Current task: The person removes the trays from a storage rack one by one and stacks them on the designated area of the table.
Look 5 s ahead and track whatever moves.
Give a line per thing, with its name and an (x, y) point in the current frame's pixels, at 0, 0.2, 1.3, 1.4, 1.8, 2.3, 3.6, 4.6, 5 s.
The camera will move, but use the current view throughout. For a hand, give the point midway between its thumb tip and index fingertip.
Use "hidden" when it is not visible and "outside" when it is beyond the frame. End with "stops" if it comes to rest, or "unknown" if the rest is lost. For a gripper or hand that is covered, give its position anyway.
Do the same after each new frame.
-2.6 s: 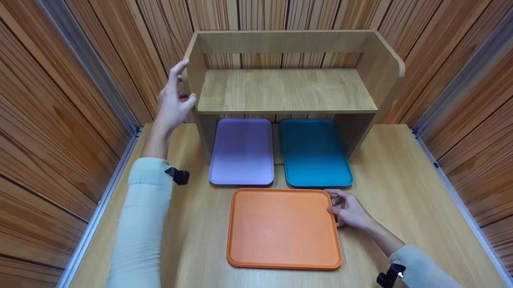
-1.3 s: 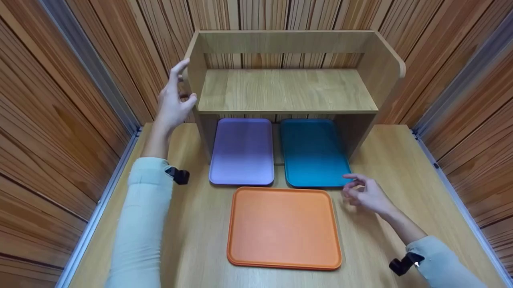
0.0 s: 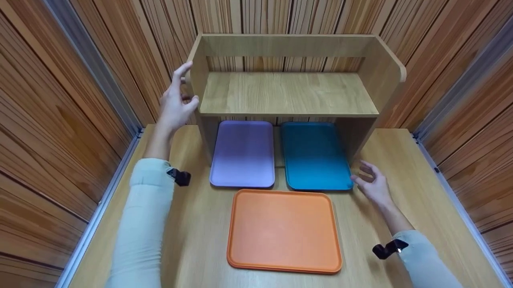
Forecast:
right hand: (360, 169) (360, 170) (349, 170) (348, 170) (346, 172) (347, 171) (351, 169) stops

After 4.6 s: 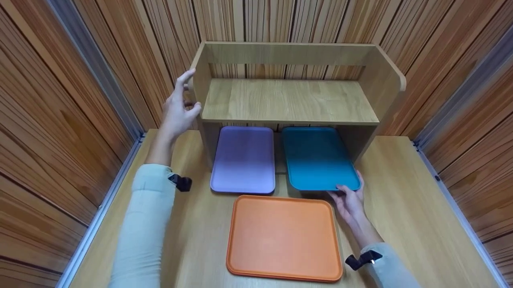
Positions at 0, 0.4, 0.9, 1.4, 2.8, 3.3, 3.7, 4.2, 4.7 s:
teal tray: (320, 159) (320, 157) (320, 158) (319, 160) (315, 168) (313, 171) (310, 175) (308, 181) (304, 188)
right hand: (352, 178) (354, 176) (355, 176) (360, 176) (366, 172) (366, 171) (363, 170) (361, 167) (355, 169)

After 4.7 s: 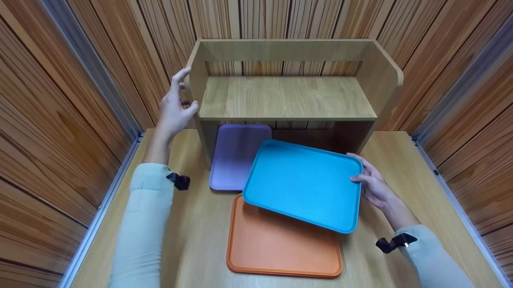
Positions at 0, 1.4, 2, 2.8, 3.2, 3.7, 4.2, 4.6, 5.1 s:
teal tray: (303, 185) (294, 206) (294, 218) (289, 229) (287, 230) stops
right hand: (353, 165) (340, 180) (336, 188) (328, 197) (327, 197) (328, 198) (326, 199) stops

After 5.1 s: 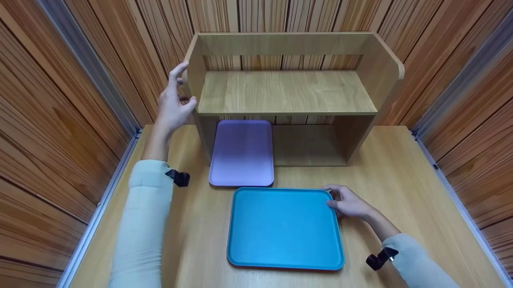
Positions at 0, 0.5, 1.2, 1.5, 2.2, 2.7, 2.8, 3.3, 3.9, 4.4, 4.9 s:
right hand: (326, 197) (328, 190) (315, 179) (302, 171) (293, 157) (282, 160) (280, 161) (274, 165) (275, 168) (275, 164) (278, 161)

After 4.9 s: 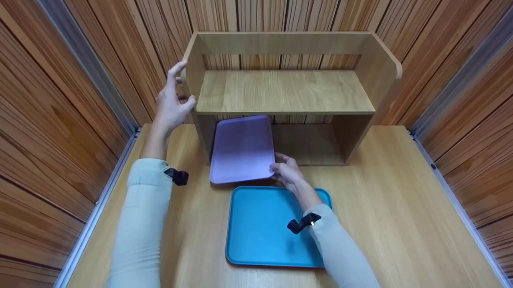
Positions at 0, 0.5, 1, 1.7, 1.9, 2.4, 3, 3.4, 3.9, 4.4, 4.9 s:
purple tray: (243, 149) (248, 149) (250, 147) (257, 146) (259, 147) (263, 147) (269, 148) (271, 146) (272, 147) (274, 150) (277, 156)
right hand: (276, 160) (277, 158) (281, 158) (290, 156) (293, 157) (300, 155) (308, 154) (313, 151) (319, 150) (323, 152) (330, 157)

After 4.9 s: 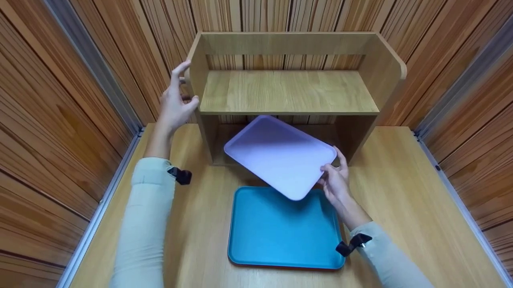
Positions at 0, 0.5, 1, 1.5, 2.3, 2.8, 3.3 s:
purple tray: (280, 156) (287, 162) (293, 172) (296, 185) (297, 205) (295, 216) (290, 222)
right hand: (333, 158) (340, 161) (345, 166) (348, 171) (346, 184) (341, 191) (335, 195)

